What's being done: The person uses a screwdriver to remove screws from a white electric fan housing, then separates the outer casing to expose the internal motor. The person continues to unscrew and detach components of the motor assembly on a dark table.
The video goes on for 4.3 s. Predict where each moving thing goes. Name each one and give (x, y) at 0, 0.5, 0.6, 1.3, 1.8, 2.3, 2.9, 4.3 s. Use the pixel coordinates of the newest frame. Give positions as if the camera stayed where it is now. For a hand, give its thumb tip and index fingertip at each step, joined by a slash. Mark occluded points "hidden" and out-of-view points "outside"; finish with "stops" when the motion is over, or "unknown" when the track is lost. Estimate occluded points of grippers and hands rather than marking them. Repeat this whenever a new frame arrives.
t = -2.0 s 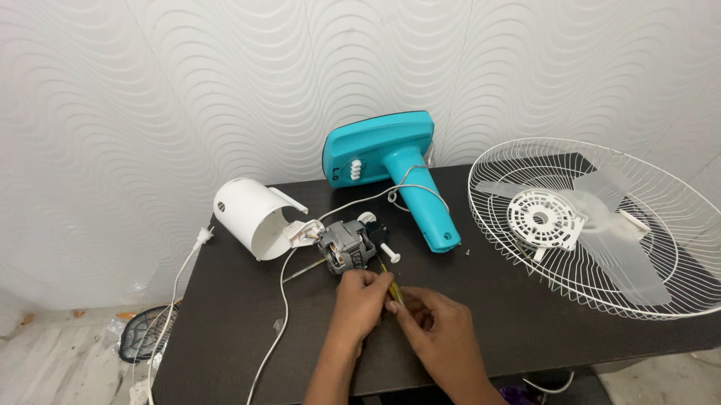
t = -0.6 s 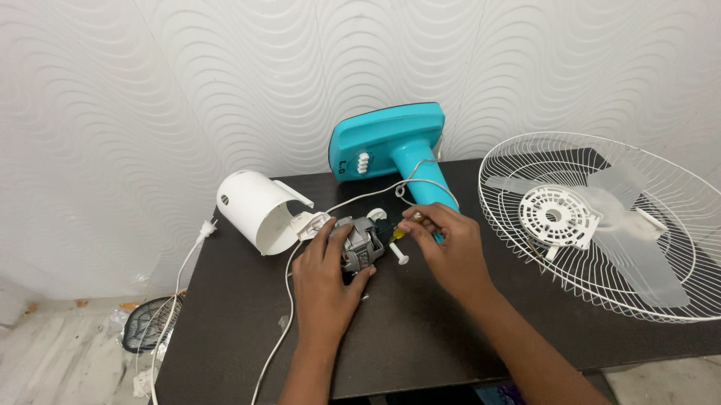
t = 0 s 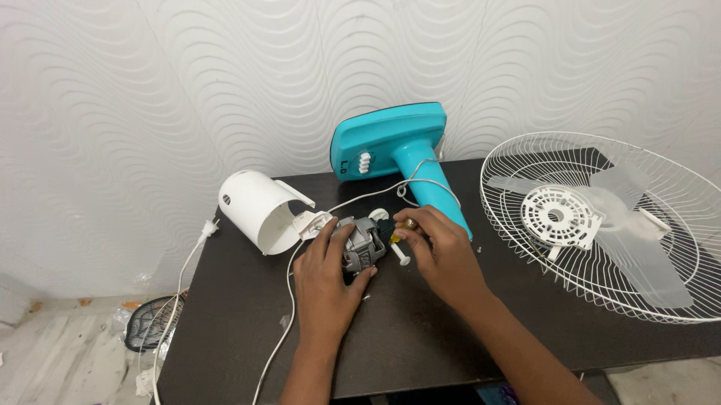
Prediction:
yellow-handled screwdriver: (398, 236) (395, 232) (396, 230) (398, 231) (412, 260) (406, 289) (408, 296) (446, 294)
grey metal fan motor assembly: (360, 244) (361, 246) (360, 245) (361, 244) (358, 244) (356, 243) (356, 243) (360, 261)
left hand: (375, 275)/(348, 227) (374, 275)/(347, 227) (375, 274)/(348, 227) (375, 276)/(349, 227) (374, 283)/(348, 220) (398, 288)/(393, 283) (405, 277)/(400, 289) (347, 268)/(354, 230)
right hand: (400, 231)/(399, 216) (397, 221)/(393, 211) (395, 218)/(391, 208) (399, 218)/(395, 208) (414, 249)/(421, 249) (422, 307)/(422, 300) (415, 317)/(414, 299) (478, 288)/(473, 288)

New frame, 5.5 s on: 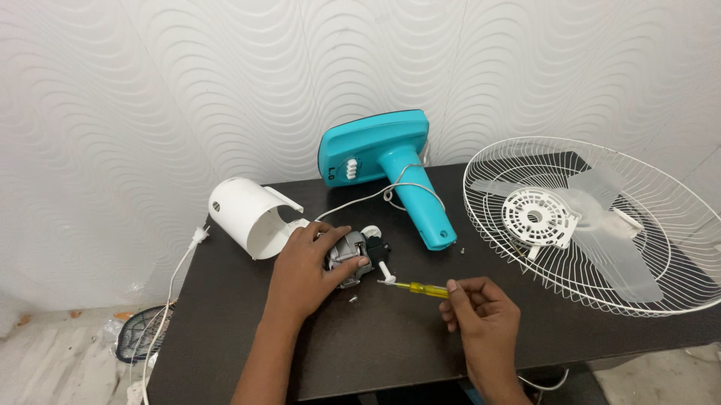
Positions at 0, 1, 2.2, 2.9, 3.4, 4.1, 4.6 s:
yellow-handled screwdriver: (422, 289) (434, 295) (421, 289) (423, 287) (414, 287) (406, 289) (420, 286)
grey metal fan motor assembly: (349, 254) (363, 263) (365, 262) (364, 260) (364, 258) (360, 245) (359, 250)
left hand: (367, 261)/(346, 229) (382, 248)/(354, 235) (385, 252)/(355, 236) (382, 252)/(354, 233) (384, 250)/(356, 230) (380, 251)/(354, 215) (412, 279)/(409, 293)
right hand: (451, 285)/(449, 291) (434, 303)/(432, 291) (415, 298)/(424, 278) (423, 294)/(420, 281) (413, 299)/(409, 288) (421, 306)/(419, 290) (435, 304)/(435, 297)

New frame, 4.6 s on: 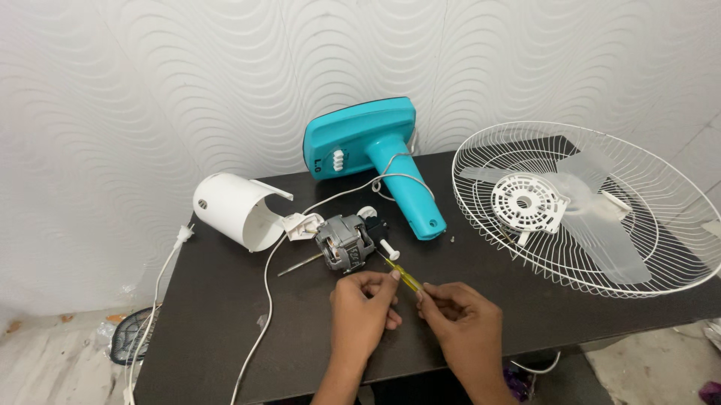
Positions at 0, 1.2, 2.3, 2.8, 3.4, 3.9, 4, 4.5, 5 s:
right hand: (421, 295)/(421, 287) (417, 303)/(417, 292) (411, 309)/(413, 292) (410, 308)/(411, 292) (409, 299)/(406, 289) (408, 297)/(411, 284) (413, 292)/(412, 279) (410, 291)/(409, 282) (406, 294)/(406, 279)

